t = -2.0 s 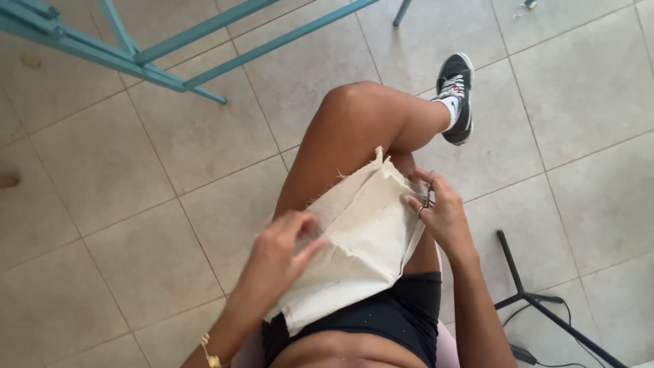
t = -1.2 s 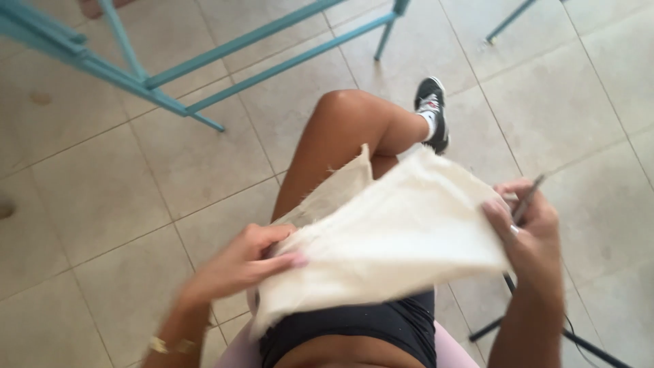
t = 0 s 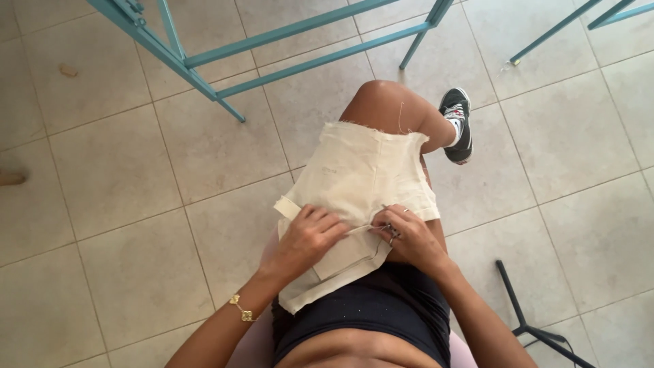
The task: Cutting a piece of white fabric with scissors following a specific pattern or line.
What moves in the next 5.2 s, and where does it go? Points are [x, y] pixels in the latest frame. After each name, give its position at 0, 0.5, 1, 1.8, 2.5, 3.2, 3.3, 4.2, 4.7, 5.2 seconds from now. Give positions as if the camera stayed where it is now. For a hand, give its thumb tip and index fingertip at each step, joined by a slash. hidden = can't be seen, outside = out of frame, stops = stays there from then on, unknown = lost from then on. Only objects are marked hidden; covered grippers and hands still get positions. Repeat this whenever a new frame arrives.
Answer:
cream fabric piece with center seam: [363, 184] [364, 183] [365, 193] [352, 182] [428, 215] [378, 156] [379, 158] [384, 147] [386, 150] [388, 154]
small metal scissors: [390, 229] [393, 232] [392, 244] [416, 245] [415, 308] [364, 216] [354, 222] [345, 221] [346, 221] [369, 186]
left hand: [351, 233]/[346, 232] [323, 242]/[323, 227] [333, 227]/[323, 239] [349, 275]/[333, 275] [387, 245]/[394, 190] [336, 170]/[336, 159] [336, 173]/[337, 164] [345, 175]/[344, 163] [347, 176]/[349, 167] [341, 171]/[343, 164]
right hand: [372, 229]/[374, 225] [376, 227]/[373, 226] [389, 242]/[377, 240] [395, 232]/[398, 229] [404, 277]/[405, 260] [336, 221]/[338, 218] [334, 230]/[330, 233] [328, 235]/[334, 235] [332, 228]/[340, 245] [360, 177]/[358, 164]

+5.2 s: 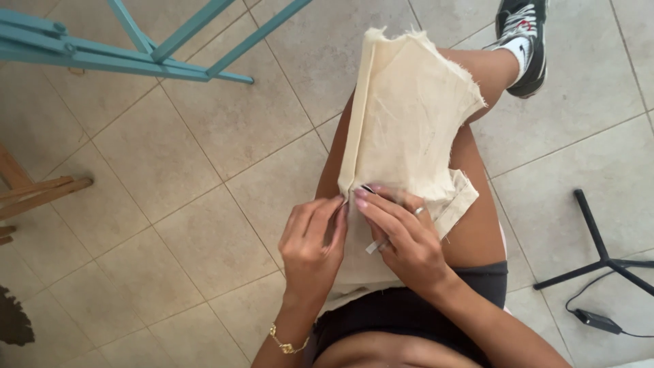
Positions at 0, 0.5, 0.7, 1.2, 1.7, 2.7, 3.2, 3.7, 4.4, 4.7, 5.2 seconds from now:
cream fabric piece with center seam: [401, 174] [394, 170] [395, 167] [395, 176] [399, 176] [392, 170] [389, 172] [417, 203] [432, 202] [438, 204] [454, 200]
small metal scissors: [378, 227] [381, 215] [380, 215] [357, 251] [365, 243] [386, 211] [379, 209] [433, 207] [508, 229] [510, 231] [515, 161]
left hand: [342, 204]/[341, 199] [322, 191]/[326, 190] [341, 186]/[334, 178] [343, 209]/[345, 215] [347, 215]/[349, 219] [336, 168]/[340, 180] [360, 102]/[362, 92] [380, 150]/[407, 125] [409, 206]/[409, 178] [419, 203]/[418, 174] [315, 146]/[310, 116]
right hand: [366, 212]/[359, 201] [372, 199]/[359, 193] [366, 207]/[359, 196] [336, 278]/[342, 277] [340, 260]/[354, 268] [360, 201]/[366, 202] [357, 199]/[365, 200] [451, 196]/[410, 161] [462, 224]/[455, 217] [470, 221]/[468, 198] [473, 158]/[510, 76]

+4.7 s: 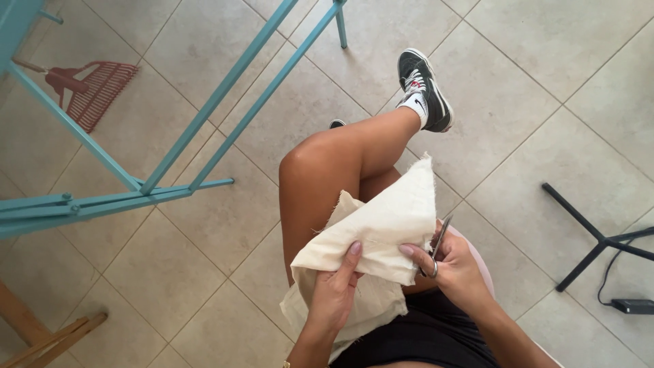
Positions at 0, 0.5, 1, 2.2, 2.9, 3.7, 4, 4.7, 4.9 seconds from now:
cream fabric piece with center seam: [376, 240] [351, 236] [347, 230] [334, 263] [374, 305] [313, 217] [310, 217] [328, 304] [311, 271]
small metal scissors: [437, 245] [381, 196] [408, 194] [381, 333] [388, 279] [395, 232] [410, 220] [481, 196] [451, 170]
left hand: [358, 245]/[356, 221] [260, 225]/[253, 203] [294, 202]/[301, 208] [263, 319]/[260, 318] [274, 344]/[288, 303] [255, 274]/[251, 251] [264, 289]/[199, 266] [177, 297]/[197, 298] [194, 283]/[206, 291]
right hand: [402, 247]/[399, 228] [350, 204]/[355, 145] [388, 187]/[395, 165] [378, 359]/[355, 325] unknown

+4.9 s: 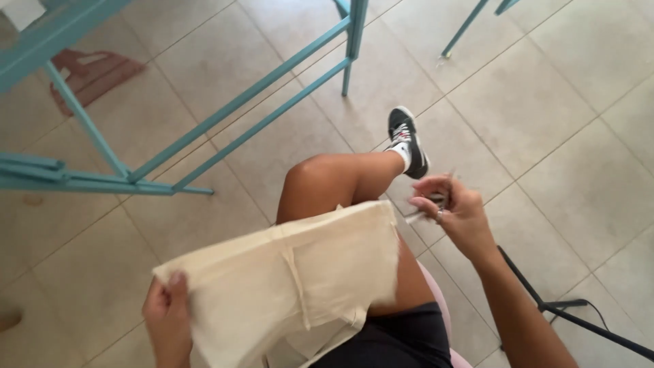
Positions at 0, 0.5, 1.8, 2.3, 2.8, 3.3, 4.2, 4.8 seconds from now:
cream fabric piece with center seam: [291, 286] [323, 260] [324, 245] [325, 252] [327, 256] [327, 257] [328, 257] [327, 263]
small metal scissors: [434, 204] [460, 230] [469, 293] [411, 324] [413, 321] [409, 322] stops
left hand: [175, 277]/[183, 289] [189, 268]/[186, 266] [373, 283]/[373, 264] [390, 294]/[386, 279] [390, 302]/[383, 284] [389, 302]/[380, 283] [391, 298]/[386, 283] [387, 316]/[393, 300]
right hand: [413, 205]/[417, 195] [453, 240]/[457, 239] [442, 287]/[444, 286] [411, 352]/[390, 359] [417, 345]/[393, 355] [414, 346]/[394, 362] [414, 345]/[394, 362] [391, 349]/[390, 357]

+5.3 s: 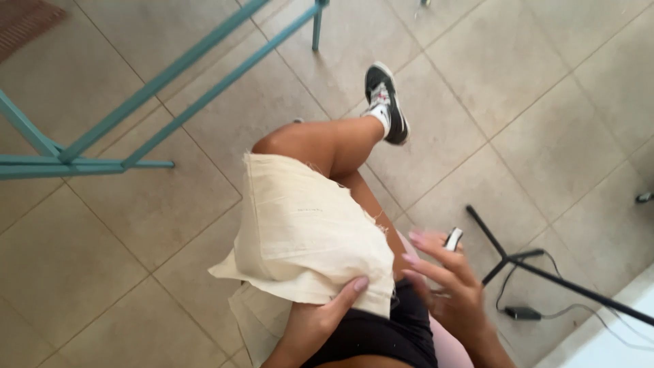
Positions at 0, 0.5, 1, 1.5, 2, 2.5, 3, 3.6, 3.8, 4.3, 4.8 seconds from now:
cream fabric piece with center seam: [307, 240] [357, 288] [357, 226] [305, 198] [312, 199] [312, 201] [308, 201] [311, 202] [313, 198] [313, 201] [311, 208]
small metal scissors: [450, 261] [448, 248] [462, 62] [327, 255] [304, 301] [303, 326] [329, 347] [360, 309] [352, 308] [338, 307] [333, 306]
left hand: [365, 282]/[360, 253] [308, 270]/[261, 216] [272, 277]/[270, 260] [269, 274]/[258, 254] [244, 277]/[255, 266] [278, 298]/[275, 308] [293, 321]/[293, 320] [295, 314]/[289, 324] [301, 310]/[293, 327] [297, 314]/[291, 327] [301, 318]/[295, 341]
right hand: [405, 278]/[411, 267] [426, 264]/[411, 243] [424, 52]/[437, 45] [311, 243]/[304, 240] [278, 311]/[284, 282] [290, 309]/[285, 308] [289, 323]/[284, 311] [321, 348]/[323, 296] [329, 359]/[345, 312] [335, 325]/[363, 303] [335, 318]/[359, 301]

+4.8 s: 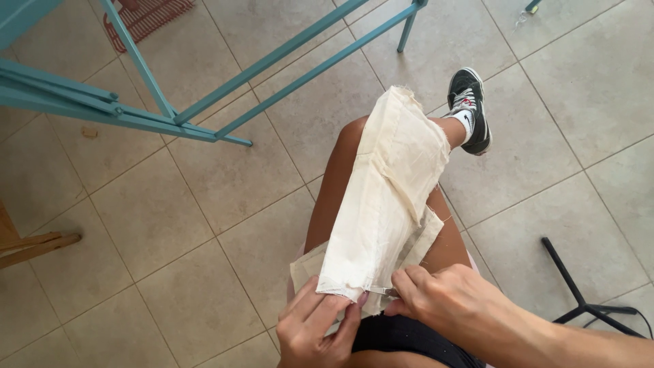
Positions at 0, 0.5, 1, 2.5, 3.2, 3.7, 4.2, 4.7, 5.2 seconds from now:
cream fabric piece with center seam: [386, 189] [389, 190] [392, 193] [378, 191] [388, 149] [369, 167] [368, 171] [372, 169] [357, 180]
small metal scissors: [386, 292] [423, 296] [414, 295] [470, 184] [468, 33] [378, 238] [381, 262] [380, 250] [439, 286]
left hand: [361, 288]/[352, 307] [360, 288]/[354, 301] [364, 292]/[357, 297] [314, 235]/[324, 233] [319, 249]/[322, 241] [341, 243]/[335, 241] [350, 250]/[340, 233] [337, 208]/[347, 199] [313, 187]/[320, 152]
right hand: [386, 304]/[413, 294] [387, 296]/[394, 275] [381, 265]/[384, 259] [457, 176]/[466, 163] [430, 33]/[445, 27] [350, 261]/[364, 221] [361, 255]/[360, 247] [368, 260]/[373, 267] [415, 280]/[413, 276]

